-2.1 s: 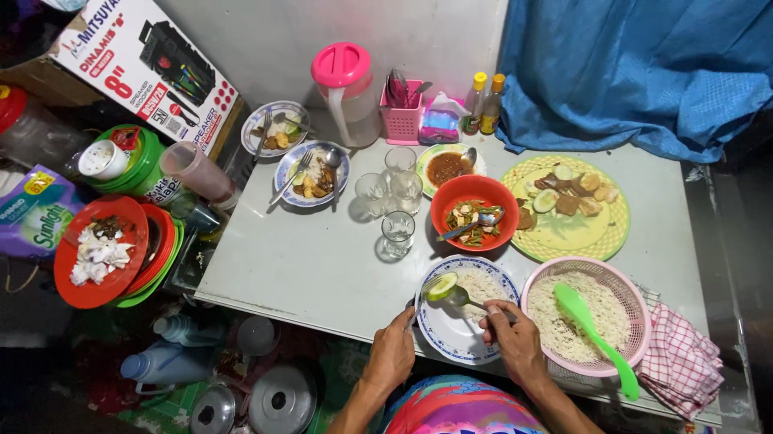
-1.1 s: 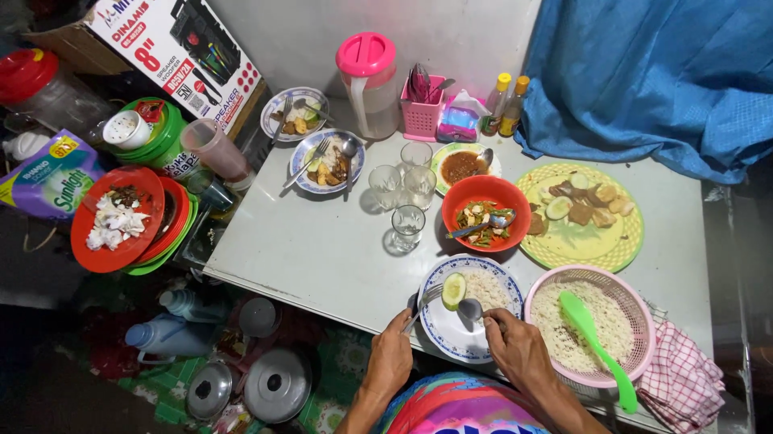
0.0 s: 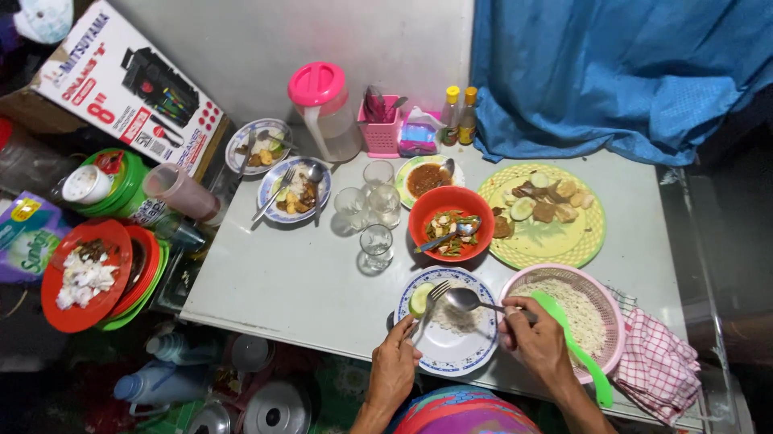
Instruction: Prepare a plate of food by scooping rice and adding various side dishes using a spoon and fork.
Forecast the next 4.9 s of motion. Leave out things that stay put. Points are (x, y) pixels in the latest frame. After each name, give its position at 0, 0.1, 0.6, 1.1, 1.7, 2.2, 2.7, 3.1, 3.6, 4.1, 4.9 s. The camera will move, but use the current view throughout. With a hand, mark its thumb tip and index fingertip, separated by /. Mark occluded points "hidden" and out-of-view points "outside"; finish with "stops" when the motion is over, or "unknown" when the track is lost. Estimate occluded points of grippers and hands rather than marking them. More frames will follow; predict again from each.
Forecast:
metal fork: (428, 307) (441, 302) (509, 245) (535, 219) (542, 216) (538, 222) (539, 220) (543, 220) (553, 231) (485, 275) (399, 344)
metal spoon: (486, 305) (504, 297) (595, 256) (600, 210) (593, 220) (593, 224) (586, 229) (585, 230) (602, 242) (553, 286) (461, 353)
round brown fried patty: (545, 212) (545, 212) (545, 212) (545, 212) (541, 220) (537, 224) (541, 221) (541, 222) (554, 227) (511, 262) (436, 325)
left hand: (407, 340)/(414, 316) (420, 332)/(428, 306) (493, 276)/(502, 250) (529, 249)/(533, 224) (538, 250)/(537, 223) (535, 257)/(533, 228) (536, 259)/(535, 230) (556, 267)/(541, 232) (563, 269)/(544, 236) (456, 316)/(473, 279) (370, 375)/(388, 339)
right hand: (510, 308)/(500, 307) (532, 302)/(522, 299) (623, 265)/(609, 260) (612, 228)/(606, 217) (610, 231)/(602, 224) (614, 232)/(602, 229) (611, 234)/(598, 232) (615, 236)/(603, 234) (634, 251)/(621, 247) (587, 298)/(573, 293) (483, 362)/(475, 354)

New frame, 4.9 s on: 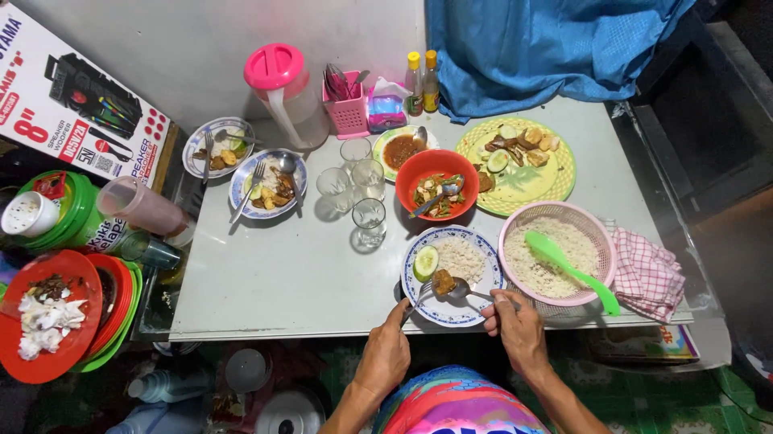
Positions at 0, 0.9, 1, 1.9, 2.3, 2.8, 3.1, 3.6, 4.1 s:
metal fork: (417, 301) (415, 301) (419, 301) (473, 245) (514, 198) (549, 144) (547, 142) (543, 146) (561, 131)
metal spoon: (478, 295) (480, 297) (478, 297) (534, 241) (576, 201) (600, 156) (588, 149) (579, 159) (575, 163)
left hand: (395, 337)/(405, 299) (393, 340)/(402, 304) (395, 340)/(405, 303) (452, 281)/(458, 253) (495, 231)/(497, 207) (552, 175)/(545, 151) (552, 163)/(542, 145) (539, 173)/(534, 151) (561, 168)/(554, 143)
right hand: (501, 297)/(491, 294) (501, 307)/(492, 301) (502, 308)/(493, 301) (569, 247)/(554, 242) (610, 209)/(596, 205) (619, 163)/(609, 162) (605, 158)/(596, 156) (601, 161)/(590, 163) (598, 165)/(588, 165)

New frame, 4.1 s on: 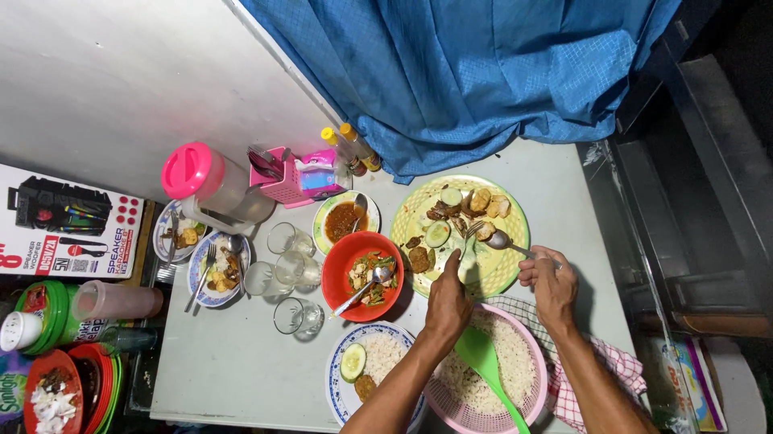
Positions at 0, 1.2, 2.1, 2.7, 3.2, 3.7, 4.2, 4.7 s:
metal fork: (466, 241) (399, 325) (337, 429) (342, 431) outside (342, 433) (346, 418) (382, 342)
metal spoon: (517, 248) (481, 316) (395, 420) (393, 426) (393, 425) (394, 428) (415, 401) (484, 316)
pale fried tofu piece: (484, 230) (443, 288) (373, 399) (372, 408) (370, 414) (372, 413) (372, 413) hidden
left hand: (462, 293)/(460, 255) (381, 382)/(383, 331) outside/(322, 428) outside/(329, 430) outside/(329, 432) outside/(327, 430) outside/(331, 420) (362, 386)/(368, 348)
right hand: (541, 254)/(535, 248) (515, 330)/(507, 319) (419, 425)/(413, 416) (411, 426)/(406, 421) (413, 433)/(407, 423) (413, 433)/(407, 427) (446, 408)/(437, 399) (515, 330)/(509, 318)

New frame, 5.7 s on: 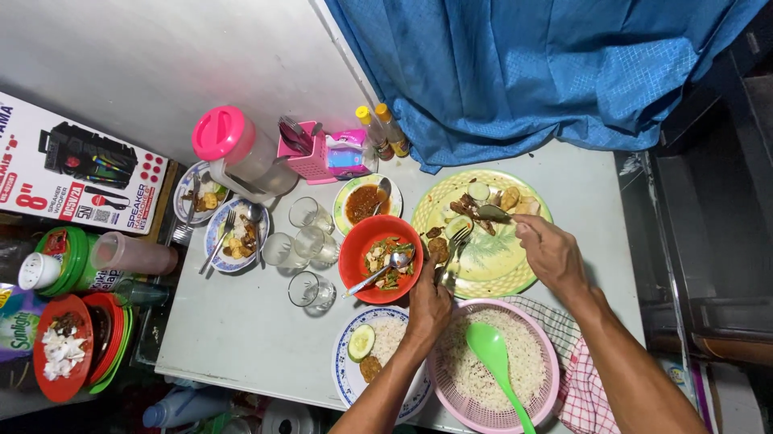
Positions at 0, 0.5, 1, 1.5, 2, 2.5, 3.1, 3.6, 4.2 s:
metal fork: (452, 250) (454, 251) (452, 254) (456, 258) (460, 257) (468, 262) (473, 267) (476, 263) (433, 298)
metal spoon: (506, 217) (517, 222) (503, 225) (535, 242) (529, 252) (535, 251) (531, 258) (537, 252) (508, 281)
browned fried chicken piece: (476, 212) (480, 226) (481, 230) (487, 244) (489, 247) (485, 247) (489, 249) (495, 248) (469, 265)
curved dark fried chicken piece: hidden hidden (483, 208) (497, 225) stops
left hand: (436, 287)/(436, 248) (436, 288)/(436, 250) (437, 289)/(436, 252) (440, 291)/(440, 253) (444, 296)/(447, 257) (449, 296)/(451, 258) (450, 296)/(454, 259) (451, 297)/(454, 259) (405, 331)/(411, 294)
right hand: (521, 227)/(513, 218) (533, 233)/(526, 224) (513, 232)/(505, 225) (560, 247)/(549, 244) (558, 252)/(550, 249) (569, 253)/(562, 250) (558, 260)/(548, 256) (571, 254)/(561, 250) (546, 287)/(536, 281)

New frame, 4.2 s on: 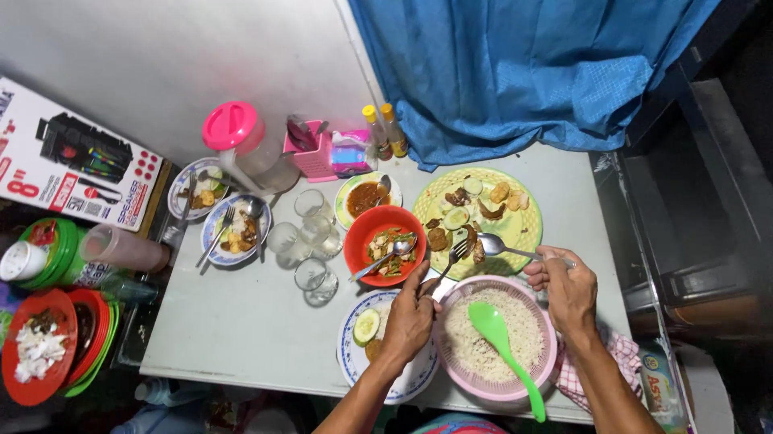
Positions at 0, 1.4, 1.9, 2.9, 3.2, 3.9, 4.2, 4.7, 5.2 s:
metal fork: (449, 263) (370, 373) (367, 367) (358, 363) (384, 342) (438, 269) (449, 251) (455, 242) (462, 244)
metal spoon: (513, 251) (424, 388) (414, 385) (403, 377) (443, 341) (513, 269) (521, 249) (513, 229) (512, 236)
browned fried chicken piece: (473, 245) (417, 351) (408, 359) (416, 355) stops
left hand: (425, 293)/(427, 262) (336, 401)/(355, 358) (333, 397)/(351, 354) (325, 399)/(337, 355) (357, 374)/(364, 334) (418, 305)/(419, 269) (434, 282)/(436, 249) (443, 268)/(443, 237) (453, 270)/(452, 237)
right hand: (548, 253)/(538, 250) (440, 397)/(438, 388) (429, 406)/(427, 390) (423, 398)/(417, 385) (472, 360)/(465, 349) (541, 284)/(534, 275) (543, 259)/(536, 253) (530, 238)/(524, 231) (532, 242)/(525, 238)

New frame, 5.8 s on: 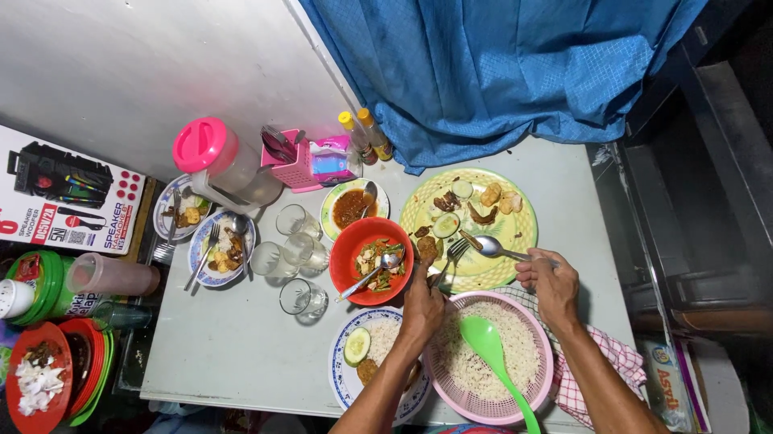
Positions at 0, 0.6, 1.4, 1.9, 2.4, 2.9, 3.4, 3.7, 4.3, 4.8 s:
metal fork: (448, 262) (430, 278) (357, 373) (345, 397) (336, 410) (333, 408) (329, 395) (336, 374) (345, 364) (345, 365)
metal spoon: (507, 253) (502, 263) (428, 356) (411, 390) (391, 394) (367, 417) (376, 388) (367, 380) (382, 368) (401, 368)
thin brown fried strip: (471, 240) (460, 249) (385, 344) (374, 382) (362, 390) (362, 390) (362, 390) (362, 390) (376, 379) (380, 375)
left hand: (434, 290)/(433, 254) (409, 314)/(409, 272) (333, 418)/(338, 370) outside/(329, 390) outside/(324, 396) outside/(320, 397) outside/(311, 395) (318, 414)/(319, 378) (332, 403)/(326, 377) (323, 405)/(322, 376)
right hand: (536, 255)/(530, 251) (535, 269)/(528, 262) (457, 359)/(452, 352) (434, 396)/(428, 387) (405, 417)/(404, 401) outside/(378, 427) (397, 427)/(393, 403) (385, 422)/(377, 399) (397, 417)/(390, 393) (417, 415)/(425, 390)

